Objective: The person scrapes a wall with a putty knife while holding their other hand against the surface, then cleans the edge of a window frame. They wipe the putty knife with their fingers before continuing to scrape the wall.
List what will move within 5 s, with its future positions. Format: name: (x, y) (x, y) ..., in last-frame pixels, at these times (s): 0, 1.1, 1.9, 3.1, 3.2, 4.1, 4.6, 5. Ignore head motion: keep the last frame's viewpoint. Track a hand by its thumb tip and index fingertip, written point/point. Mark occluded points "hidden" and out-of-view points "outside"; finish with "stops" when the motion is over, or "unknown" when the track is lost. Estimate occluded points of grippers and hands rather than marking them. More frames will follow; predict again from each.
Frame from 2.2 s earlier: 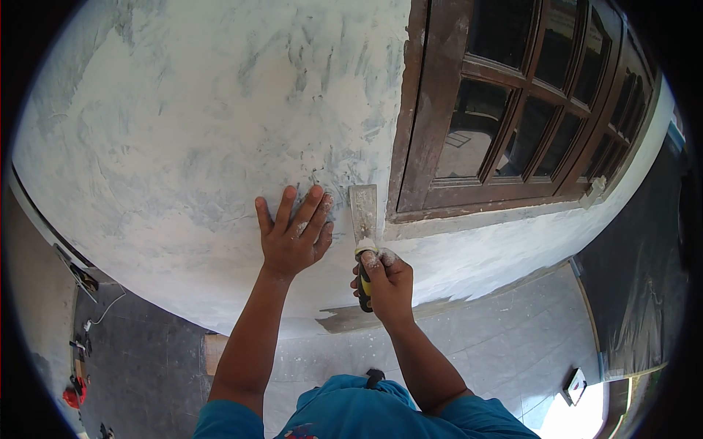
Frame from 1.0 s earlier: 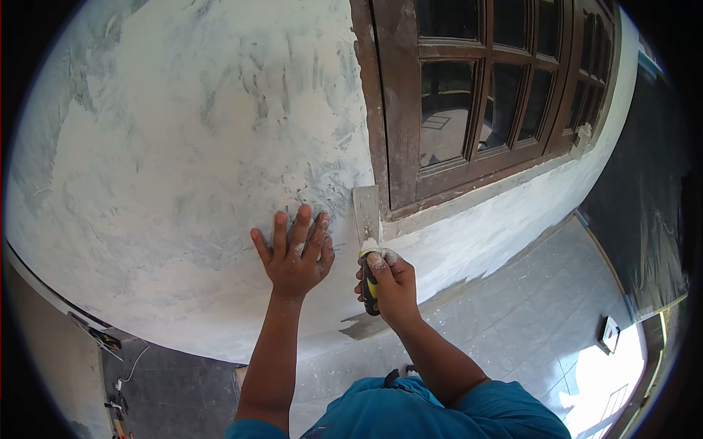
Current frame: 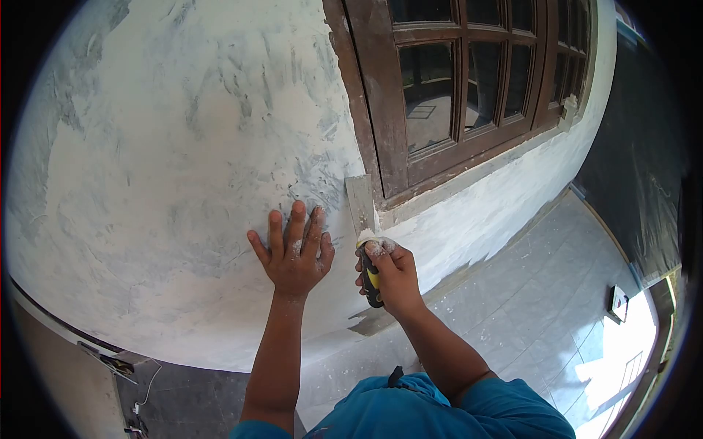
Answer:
putty knife with black and yellow handle: (367, 238) (359, 253) (363, 283) (361, 285) (360, 284) (356, 281) (348, 268) (350, 270)
left hand: (321, 235)/(317, 213) (320, 242)/(311, 226) (323, 260)/(303, 236) unknown
right hand: (369, 248)/(360, 257) (362, 262)/(358, 269) (364, 287)/(362, 293) (361, 290)/(358, 296) (361, 288)/(358, 294) (356, 285)/(353, 290) (351, 277)/(347, 283) (352, 281)/(348, 286)

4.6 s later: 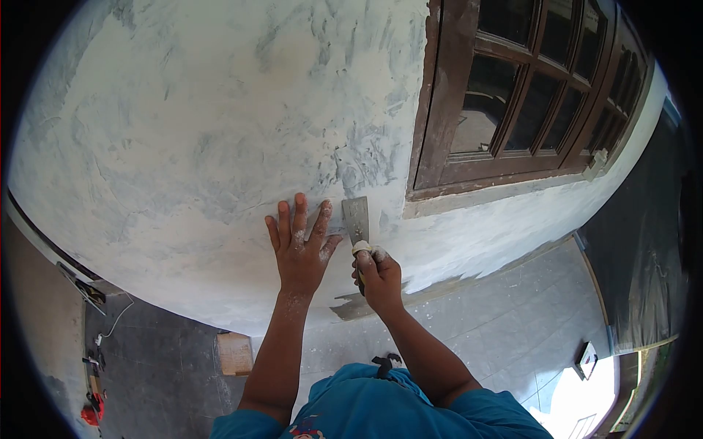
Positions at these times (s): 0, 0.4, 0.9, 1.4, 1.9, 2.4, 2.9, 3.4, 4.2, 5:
putty knife with black and yellow handle: (360, 247) (362, 250) (363, 264) (371, 260) (372, 250) (373, 254) (376, 255) (378, 261) (379, 259) (381, 246)
right hand: (361, 257)/(355, 262) (362, 261)/(355, 265) (363, 266)/(357, 271) (371, 263)/(365, 268) (378, 255)/(375, 262) (406, 228)/(404, 207) stops

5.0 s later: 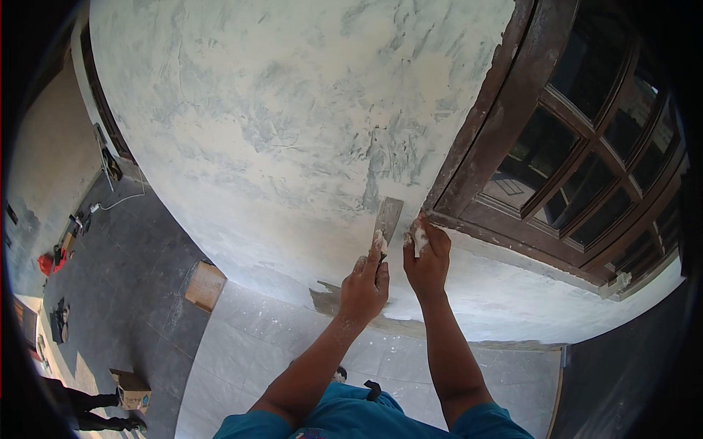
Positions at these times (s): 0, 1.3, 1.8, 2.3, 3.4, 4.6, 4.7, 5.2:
putty knife with black and yellow handle: (379, 244) (376, 253) (372, 258) (376, 245) (372, 242) (373, 238) (373, 244) (378, 231)
left hand: (383, 269)/(375, 236) (378, 275)/(371, 247) (378, 276)/(371, 252) (378, 270)/(371, 245) (378, 267)/(371, 252) (376, 265)/(370, 241) (378, 266)/(371, 246) (382, 258)/(372, 228)

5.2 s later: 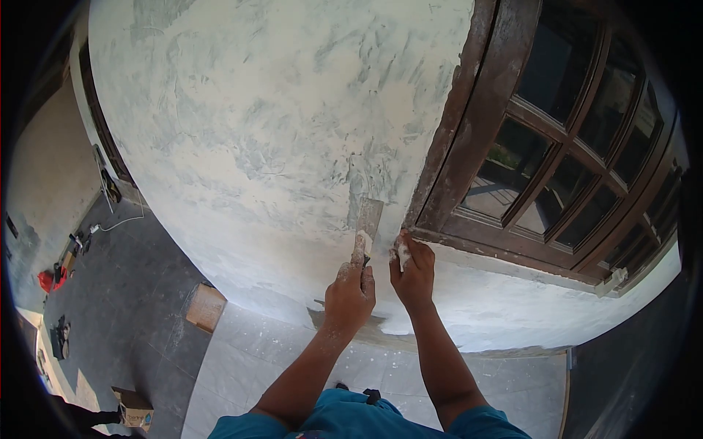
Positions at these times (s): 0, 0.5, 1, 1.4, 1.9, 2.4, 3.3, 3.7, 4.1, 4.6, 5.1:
putty knife with black and yellow handle: (362, 248) (360, 256) (363, 246) (361, 246) (353, 255) (354, 240) (346, 255) (342, 254) (343, 249) (337, 261) (341, 258)
left hand: (367, 273)/(357, 245) (365, 278)/(354, 248) (368, 274)/(357, 247) (362, 273)/(353, 241) (361, 274)/(350, 245) (356, 267)/(350, 239) (348, 277)/(343, 245) (343, 275)/(338, 244) (342, 275)/(339, 247) stops

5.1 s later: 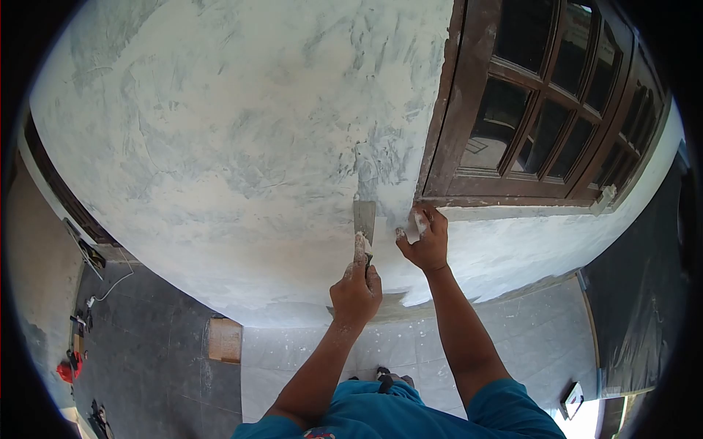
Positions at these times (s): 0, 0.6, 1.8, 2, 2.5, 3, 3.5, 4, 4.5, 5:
putty knife with black and yellow handle: (362, 248) (367, 228) (361, 246) (361, 246) (362, 253) (371, 237) (382, 241) (386, 249) (386, 246) (389, 237)
left hand: (371, 268)/(359, 242) (375, 255)/(360, 225) (369, 267)/(358, 244) (370, 268)/(360, 245) (370, 272)/(360, 250) (379, 262)/(365, 233) (389, 262)/(376, 236) (394, 268)/(381, 240) (395, 265)/(381, 236) (395, 261)/(385, 232)

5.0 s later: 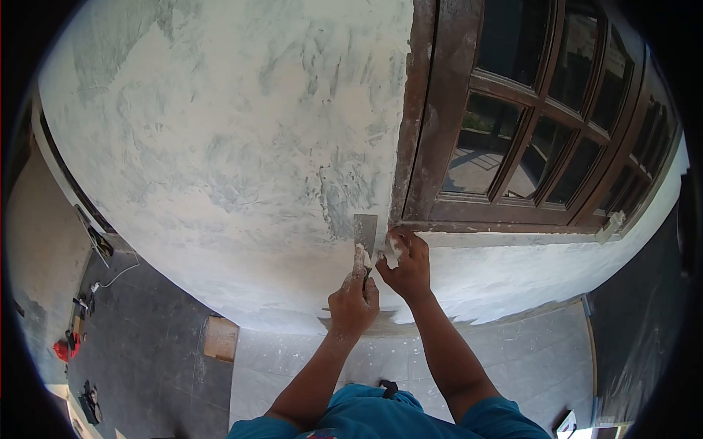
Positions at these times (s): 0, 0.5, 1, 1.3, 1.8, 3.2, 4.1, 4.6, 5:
putty knife with black and yellow handle: (362, 260) (361, 268) (365, 265) (368, 257) (361, 272) (338, 276) (317, 262) (333, 261) (351, 257)
left hand: (368, 284)/(358, 255) (368, 286)/(356, 257) (371, 284)/(360, 256) (368, 283)/(360, 249) (314, 232)/(332, 215) (317, 230)/(327, 210) (309, 225)/(327, 202) (309, 225)/(325, 198) (314, 223)/(328, 200)
right hand: (384, 258)/(389, 229) (386, 259)/(390, 229) (391, 263)/(397, 238) (374, 274)/(368, 267) (356, 281)/(350, 282) (334, 278)/(325, 282) (316, 265)/(304, 267) (329, 266)/(317, 269) (345, 267)/(338, 270)

